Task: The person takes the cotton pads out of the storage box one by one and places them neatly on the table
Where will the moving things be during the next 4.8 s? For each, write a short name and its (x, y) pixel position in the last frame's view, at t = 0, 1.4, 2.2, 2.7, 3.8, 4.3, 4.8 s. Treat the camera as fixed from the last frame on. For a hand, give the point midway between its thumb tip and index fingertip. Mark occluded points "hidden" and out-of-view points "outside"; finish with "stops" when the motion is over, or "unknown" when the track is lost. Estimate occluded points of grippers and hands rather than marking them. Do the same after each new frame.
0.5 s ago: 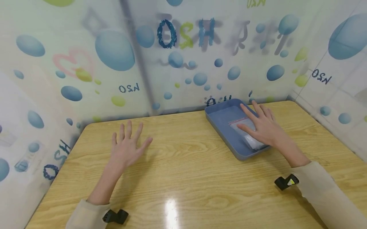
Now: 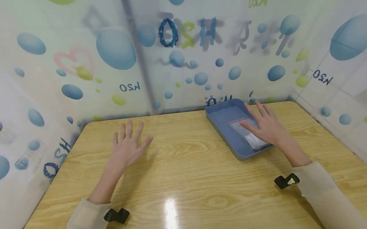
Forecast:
right hand: (241, 113) (250, 111) (257, 113) (259, 116) (262, 121) stops

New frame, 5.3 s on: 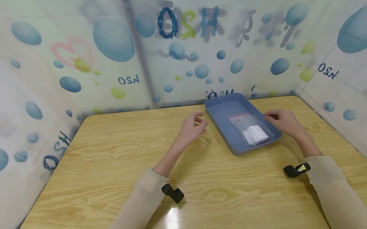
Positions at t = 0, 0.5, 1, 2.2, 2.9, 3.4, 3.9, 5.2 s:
left hand: (203, 118) (212, 117) (221, 116) (235, 119) (238, 120) (239, 122) (243, 124) (251, 127)

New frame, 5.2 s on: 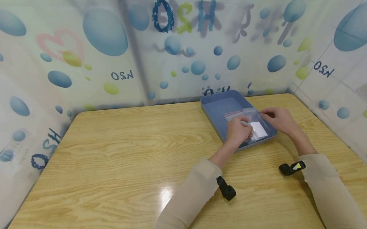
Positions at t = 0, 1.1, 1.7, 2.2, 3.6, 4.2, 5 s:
clear zip bag with white cotton pad: (255, 125) (252, 122) (245, 118) (238, 117) (214, 113) (207, 110) (196, 108)
left hand: (247, 125) (245, 121) (238, 118) (230, 116) (206, 112) (198, 110) (188, 107)

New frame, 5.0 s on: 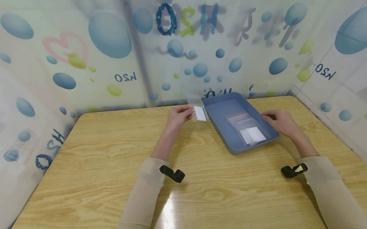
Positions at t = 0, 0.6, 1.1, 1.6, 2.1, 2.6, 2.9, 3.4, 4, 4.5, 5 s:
clear zip bag with white cotton pad: (198, 109) (193, 115) (196, 118) (199, 119) (201, 120) stops
left hand: (190, 109) (185, 113) (185, 117) (187, 119) (188, 119) (185, 118) (184, 117) (187, 114) (194, 112) (204, 110) (214, 114)

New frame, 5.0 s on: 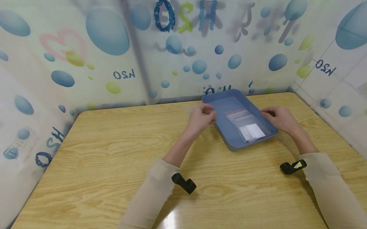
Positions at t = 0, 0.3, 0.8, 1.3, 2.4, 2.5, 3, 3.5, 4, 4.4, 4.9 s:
left hand: (213, 111) (218, 112) (225, 115) (232, 116) (237, 120) (237, 120) (237, 122) (241, 124) (243, 123) (244, 123) (246, 120)

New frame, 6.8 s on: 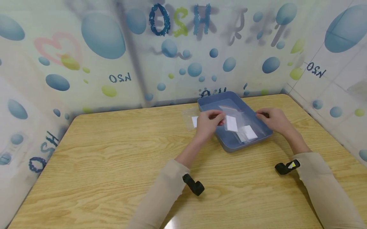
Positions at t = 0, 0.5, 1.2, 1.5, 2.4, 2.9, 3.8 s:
clear zip bag with white cotton pad: (231, 120) (220, 118) (203, 116) (196, 114) (179, 117) (173, 121) (171, 124)
left hand: (222, 114) (210, 112) (193, 110) (185, 108) (169, 112) (163, 116) (160, 120)

